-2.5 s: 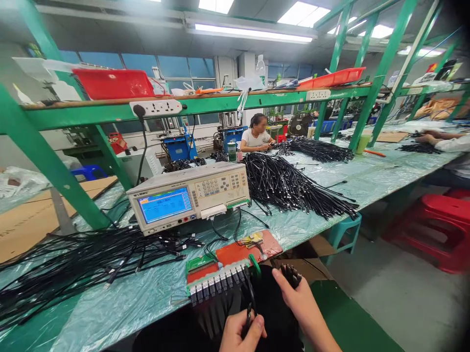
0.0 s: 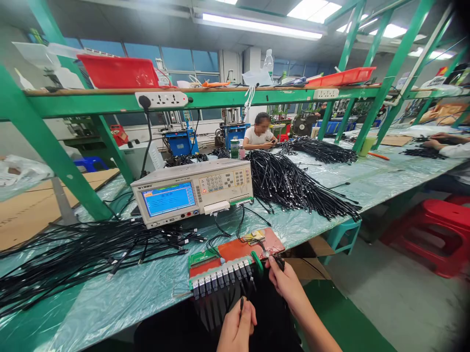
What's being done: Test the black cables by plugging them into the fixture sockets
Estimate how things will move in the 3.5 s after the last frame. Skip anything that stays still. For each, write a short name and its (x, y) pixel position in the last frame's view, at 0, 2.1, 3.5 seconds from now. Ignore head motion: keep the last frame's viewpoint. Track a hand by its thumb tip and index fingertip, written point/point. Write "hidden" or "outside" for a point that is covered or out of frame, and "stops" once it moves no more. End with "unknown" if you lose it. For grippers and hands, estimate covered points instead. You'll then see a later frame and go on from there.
bundle of black cables: (279, 262) (282, 262) (275, 283)
single black cable: (242, 303) (249, 297) (253, 294)
left hand: (249, 298)/(254, 324) (248, 301)/(256, 318) (257, 296)/(255, 312)
right hand: (269, 255)/(267, 267) (269, 256)/(268, 270) (258, 281)/(260, 287)

